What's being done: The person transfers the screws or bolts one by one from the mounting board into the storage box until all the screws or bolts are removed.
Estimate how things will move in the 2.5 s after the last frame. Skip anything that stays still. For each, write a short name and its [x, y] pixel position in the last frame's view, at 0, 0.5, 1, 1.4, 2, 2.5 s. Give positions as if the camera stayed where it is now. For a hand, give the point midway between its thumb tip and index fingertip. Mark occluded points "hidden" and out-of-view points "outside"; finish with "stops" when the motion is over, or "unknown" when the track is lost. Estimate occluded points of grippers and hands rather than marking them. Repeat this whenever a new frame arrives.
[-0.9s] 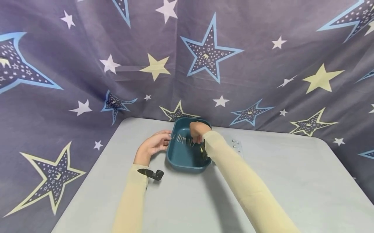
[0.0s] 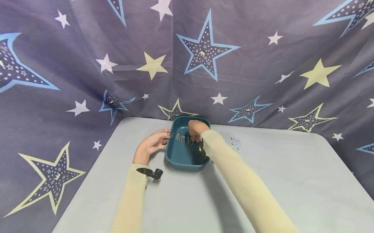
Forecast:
left hand: [166, 135] [167, 135] [166, 134] [166, 133] [164, 129] [160, 110]
right hand: [189, 139] [189, 136] [192, 133] [194, 130] [200, 129] [211, 118]

